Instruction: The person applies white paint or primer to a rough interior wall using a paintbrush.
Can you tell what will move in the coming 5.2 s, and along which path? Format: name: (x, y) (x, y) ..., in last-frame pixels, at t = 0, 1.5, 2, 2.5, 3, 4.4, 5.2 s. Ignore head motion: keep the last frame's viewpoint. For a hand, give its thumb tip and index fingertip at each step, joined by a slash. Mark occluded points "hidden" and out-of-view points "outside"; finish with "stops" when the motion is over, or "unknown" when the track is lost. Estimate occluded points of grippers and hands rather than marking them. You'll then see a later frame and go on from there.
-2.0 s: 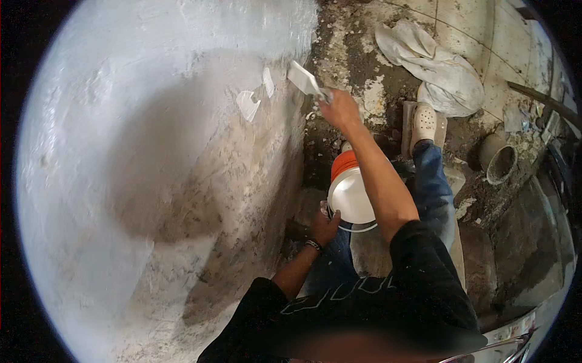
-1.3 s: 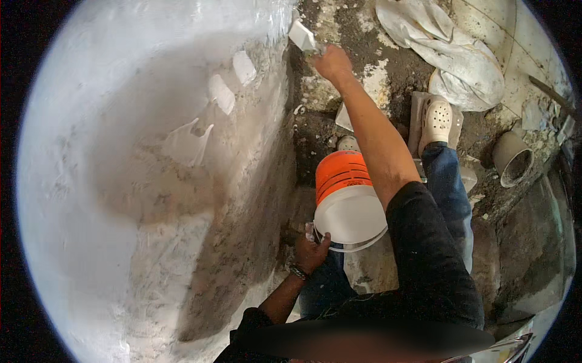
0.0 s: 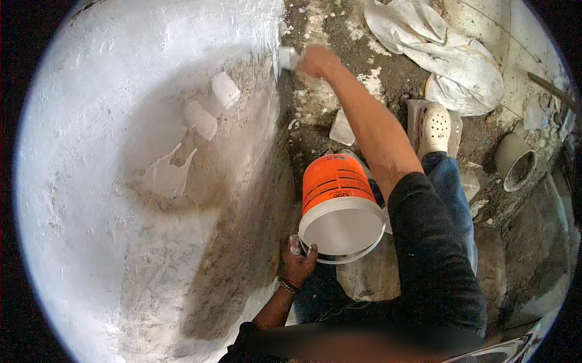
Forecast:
wide paintbrush: (293, 59) (288, 97) (292, 76) (292, 42) (288, 28) (209, 209) (269, 78)
orange paint bucket with white rim: (341, 207) (340, 202) (339, 204) (337, 201) (338, 201) (365, 223) (358, 227)
left hand: (313, 244)/(308, 237) (313, 241)/(307, 233) (312, 240)/(306, 230) (311, 238)/(304, 230) (312, 239)/(306, 231) (341, 254)/(328, 241) (344, 255)/(328, 239)
right hand: (302, 66)/(312, 61) (306, 106)/(307, 99) (305, 85)/(307, 81) (301, 68)/(305, 65) (300, 52)/(303, 48) (253, 241)/(241, 226) (276, 101)/(279, 87)

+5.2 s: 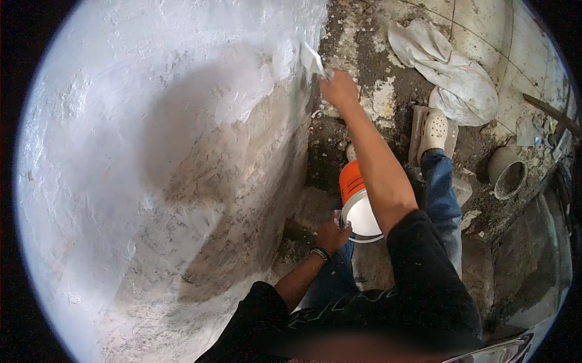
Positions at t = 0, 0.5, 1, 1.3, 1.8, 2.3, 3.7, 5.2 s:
wide paintbrush: (316, 64) (324, 72) (325, 63) (316, 104) (317, 96) (321, 93) (314, 114) (260, 101)
right hand: (319, 81)/(322, 73) (325, 97)/(326, 87) (330, 85)/(332, 82) (325, 110)/(330, 103) (326, 103)/(329, 100) (326, 101)/(329, 98) (329, 134)/(330, 126) (281, 130)/(280, 114)

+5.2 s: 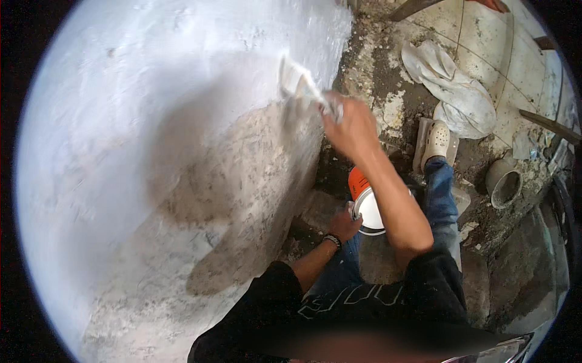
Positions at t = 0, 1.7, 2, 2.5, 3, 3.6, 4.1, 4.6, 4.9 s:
wide paintbrush: (307, 85) (298, 51) (335, 60) (288, 71) (320, 97) (328, 109) (337, 110) (347, 106) (345, 100)
right hand: (322, 110)/(321, 99) (329, 72)/(323, 71) (349, 66)/(352, 69) (334, 79)/(322, 79) (338, 115)/(336, 106) (344, 123)/(342, 118) (343, 128)/(346, 123) (344, 121)/(347, 117) (347, 116)/(351, 114)

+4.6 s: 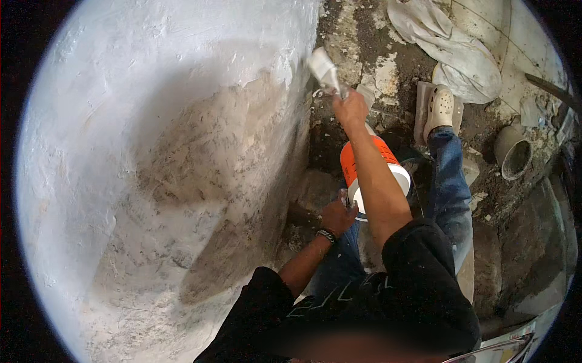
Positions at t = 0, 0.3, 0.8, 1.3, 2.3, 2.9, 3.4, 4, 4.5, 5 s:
wide paintbrush: (328, 75) (325, 69) (304, 63) (332, 49) (308, 101) (306, 78) (314, 83) (328, 77) (308, 92) (337, 64)
right hand: (327, 94)/(331, 88) (330, 88)/(336, 84) (317, 77)/(320, 72) (336, 65)/(342, 63) (327, 112)/(327, 105) (323, 91)/(324, 83) (330, 95)/(328, 87) (338, 89)/(339, 81) (321, 106)/(318, 96) (337, 73)/(343, 68)

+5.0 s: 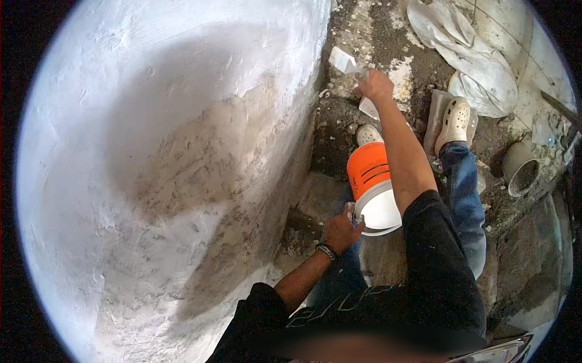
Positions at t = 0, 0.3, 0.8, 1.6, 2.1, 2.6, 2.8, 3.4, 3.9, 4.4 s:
wide paintbrush: (349, 65) (311, 71) (322, 73) (310, 74) (298, 105) (193, 248) (294, 104) (149, 309) (207, 200) (204, 211)
orange paint bucket with white rim: (376, 188) (379, 191) (380, 189) (379, 190) (384, 194) (390, 206) (373, 218) (352, 266) (333, 275) (314, 288)
left hand: (362, 219)/(344, 203) (365, 218)/(348, 202) (363, 219)/(348, 202) (366, 220)/(353, 205) (365, 219)/(351, 200) (359, 237)/(351, 223) (348, 248)/(339, 234) (323, 286)/(315, 269) (303, 295)/(297, 280) (286, 304)/(279, 290)
right hand: (349, 76)/(355, 70) (325, 86)/(330, 76) (334, 85)/(337, 78) (329, 83)/(329, 76) (313, 120)/(323, 114) (250, 273)/(244, 242) (315, 127)/(324, 107) (202, 346)/(202, 320) (231, 227)/(257, 189) (241, 246)/(262, 203)

